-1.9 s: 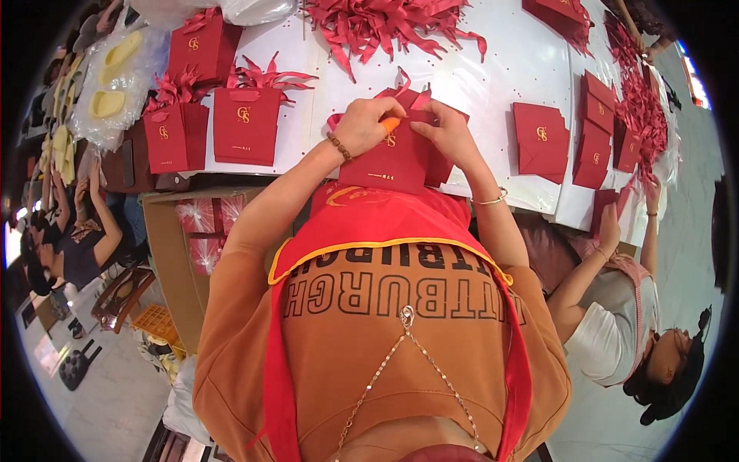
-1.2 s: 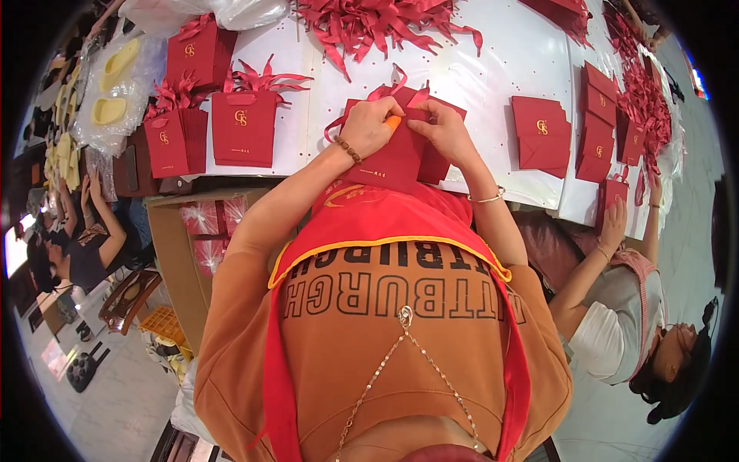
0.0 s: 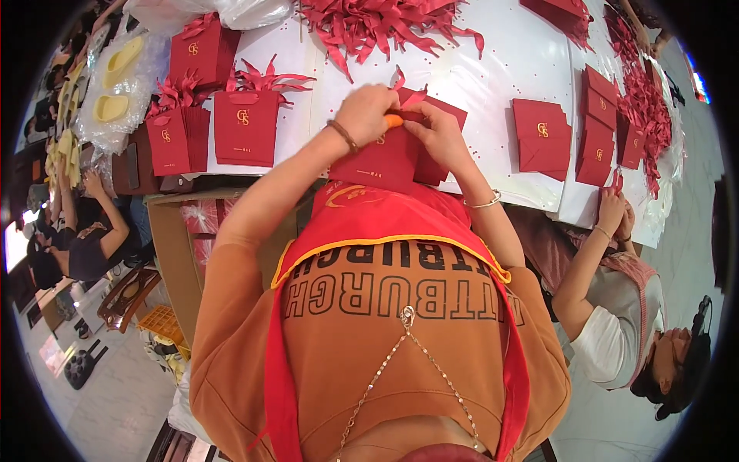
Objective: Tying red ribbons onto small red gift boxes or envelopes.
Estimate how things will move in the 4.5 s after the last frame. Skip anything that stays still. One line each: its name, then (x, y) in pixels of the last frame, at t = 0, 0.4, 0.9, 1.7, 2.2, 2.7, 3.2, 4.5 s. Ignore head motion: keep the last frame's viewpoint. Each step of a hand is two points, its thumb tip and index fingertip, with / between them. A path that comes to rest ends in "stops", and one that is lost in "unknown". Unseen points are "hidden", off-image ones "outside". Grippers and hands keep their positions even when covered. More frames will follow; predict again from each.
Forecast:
red paper gift bag with gold logo: (376, 148) (365, 149) (368, 144) (360, 148) (354, 146) (369, 132) (236, 133) (238, 128)
red satin ribbon: (385, 129) (347, 139) (366, 146) (357, 151) (357, 109) (379, 97) (240, 99) (236, 99)
left hand: (393, 109)/(392, 102) (384, 108)/(376, 113) (378, 61)/(375, 71) (380, 83)/(381, 86) (358, 35)/(362, 44) (358, 112)/(357, 96) (224, 116)/(209, 92) (363, 129)/(365, 129)
right hand: (407, 124)/(406, 109) (395, 123)/(395, 109) (402, 124)/(405, 111) (394, 123)/(395, 108) (387, 134)/(386, 107) (401, 104)/(408, 97) (376, 114)/(374, 104) (417, 112)/(426, 94)

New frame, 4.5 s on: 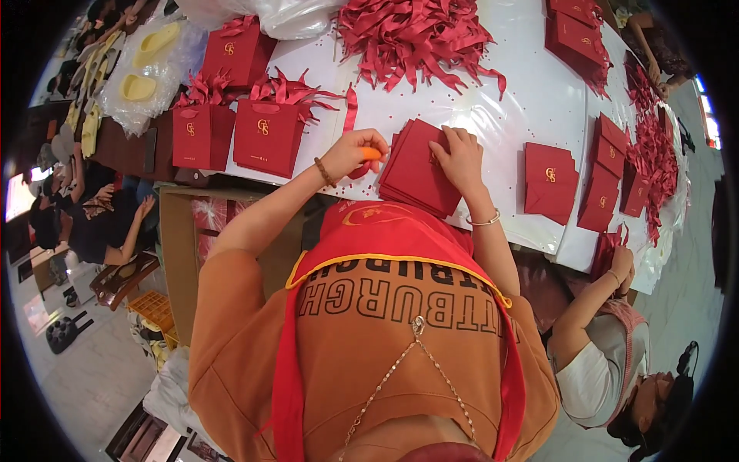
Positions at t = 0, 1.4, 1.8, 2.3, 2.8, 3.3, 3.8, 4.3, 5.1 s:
red satin ribbon: (351, 118) (350, 125) (354, 125) (358, 165) (370, 143) (363, 141) (380, 151) (369, 139) (364, 141)
left hand: (382, 155)/(384, 156) (408, 143)/(408, 138) (414, 139)/(414, 133) (399, 140)/(398, 144) (368, 95)/(354, 92) (351, 95)/(344, 90) (400, 127)/(408, 131) (420, 145)/(421, 143) (418, 148)/(415, 152)
right hand: (435, 145)/(445, 129) (420, 147)/(418, 135) (417, 149)/(419, 142) (409, 152)/(414, 144) (417, 145)/(419, 131) (415, 144)/(418, 131) (436, 153)/(442, 141) (433, 155)/(436, 146) (432, 157)/(434, 143)

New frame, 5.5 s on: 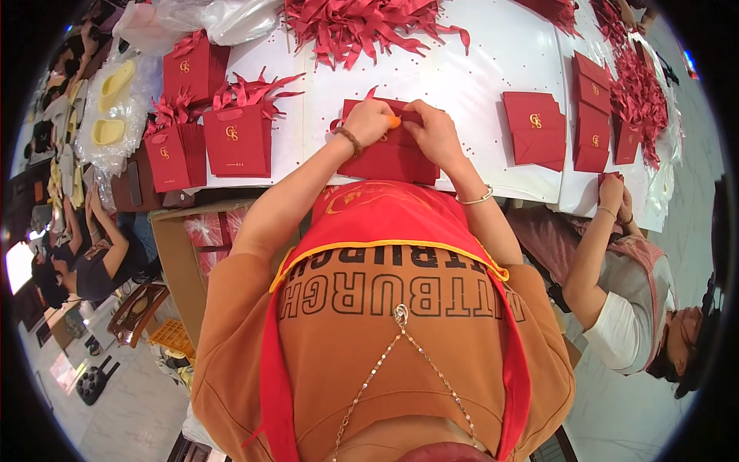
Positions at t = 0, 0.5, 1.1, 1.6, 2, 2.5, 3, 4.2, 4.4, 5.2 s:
red paper gift bag with gold logo: (388, 146) (378, 145) (371, 145) (371, 144) (370, 144) (364, 133) (388, 138) stops
red satin ribbon: (336, 125) (381, 134) (348, 134) (353, 128) (350, 125) (373, 98) (374, 72) (366, 76) stops
red satin ribbon: hidden hidden hidden hidden hidden hidden hidden (312, 122) (331, 125) (368, 107)
left hand: (393, 118)/(389, 122) (390, 106)/(386, 101) (382, 92)/(381, 98) (388, 83)/(384, 95) (389, 91)/(388, 92) (345, 36)/(362, 34) (369, 91)/(353, 80) (302, 94)/(310, 93) (343, 98)/(345, 94) (364, 113)/(365, 111)
right hand: (408, 123)/(408, 110) (403, 127)/(404, 116) (393, 128)/(393, 117) (396, 126)/(397, 114) (389, 132)/(393, 115) (392, 126)/(399, 107) (426, 102)/(429, 88) (374, 118)/(370, 105) (378, 116)/(380, 102) (378, 122)/(377, 106)

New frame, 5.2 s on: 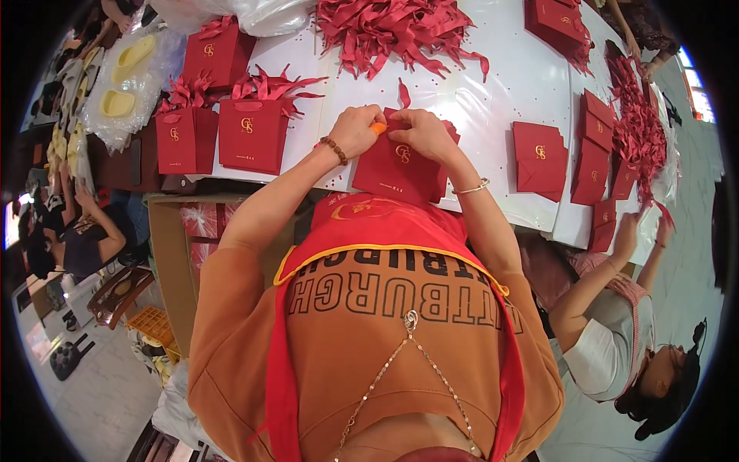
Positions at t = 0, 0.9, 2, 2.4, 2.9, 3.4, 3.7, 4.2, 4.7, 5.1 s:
red satin ribbon: (385, 120) (389, 124) (354, 140) (371, 135) (355, 123) (373, 130) (367, 136) (374, 129) (368, 127) (369, 127)
left hand: (380, 125)/(380, 123) (382, 127)/(384, 122) (393, 111)/(384, 117) (359, 144)/(365, 118) (286, 119)/(305, 94) (387, 107)/(381, 109) (385, 113)/(376, 117) (389, 110)/(392, 113) (410, 149)/(415, 120) (406, 155)/(417, 144)
right hand: (392, 136)/(392, 120) (396, 135)/(393, 121) (384, 144)/(384, 135) (396, 134)/(395, 119) (395, 134)/(397, 120) (393, 138)/(393, 121) (423, 144)/(429, 126) (422, 140)/(423, 131) stops

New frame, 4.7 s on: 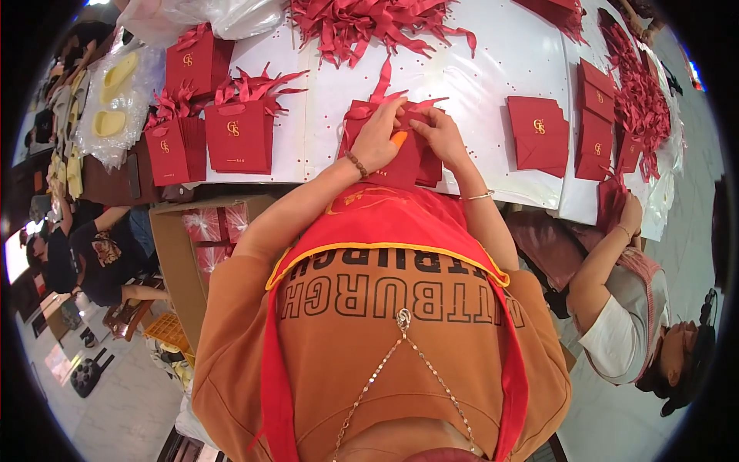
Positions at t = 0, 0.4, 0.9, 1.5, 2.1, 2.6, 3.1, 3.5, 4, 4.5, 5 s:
red paper gift bag with gold logo: (382, 146) (382, 144) (382, 144) (382, 143) (382, 144) (378, 142) (377, 142) (377, 143) (372, 142) (365, 146) (365, 144)
red satin ribbon: (356, 115) (355, 115) (356, 114) (346, 117) (345, 120) (341, 117) (341, 118) (340, 119) (340, 116) (352, 151) (378, 129)
left hand: (401, 134)/(404, 103) (397, 141)/(407, 128) (400, 136)/(401, 128) (394, 116)/(396, 115) (395, 117)/(397, 115) (394, 114)/(395, 113) (393, 116)/(393, 113) (390, 118)/(394, 105) (391, 114)/(394, 106) (382, 117)/(379, 116) (378, 80)/(379, 87)
right hand: (413, 123)/(412, 115) (414, 124)/(414, 115) (412, 122)/(412, 112) (407, 122)/(409, 109) (406, 125)/(407, 110) (406, 122)/(405, 111) (404, 121)/(400, 110) (402, 123)/(400, 110) (402, 126)/(405, 114) (397, 131)/(392, 118) (398, 130)/(395, 117)

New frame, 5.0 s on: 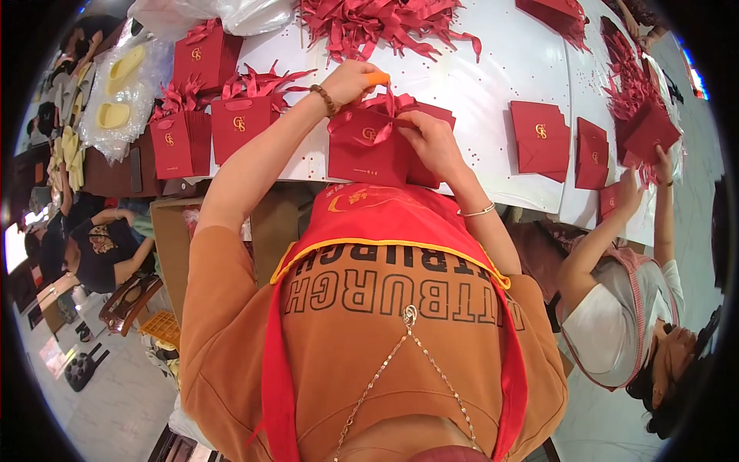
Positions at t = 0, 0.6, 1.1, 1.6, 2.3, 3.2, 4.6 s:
red paper gift bag with gold logo: (369, 143) (370, 143) (372, 144) (379, 127) (326, 86) (241, 132) (241, 132)
red satin ribbon: (382, 129) (379, 131) (386, 131) (398, 96) (332, 39) hidden hidden
left hand: (384, 80)/(384, 88) (370, 89)/(381, 74) (397, 100)/(385, 102) (354, 70)/(362, 59) (287, 102)/(278, 63) (279, 68)/(279, 64) outside
right hand: (403, 130)/(400, 117) (405, 130)/(401, 118) (391, 130)/(399, 102) (407, 117)/(418, 101) (448, 94)/(444, 90) (428, 109)/(427, 105) (427, 116)/(426, 113)

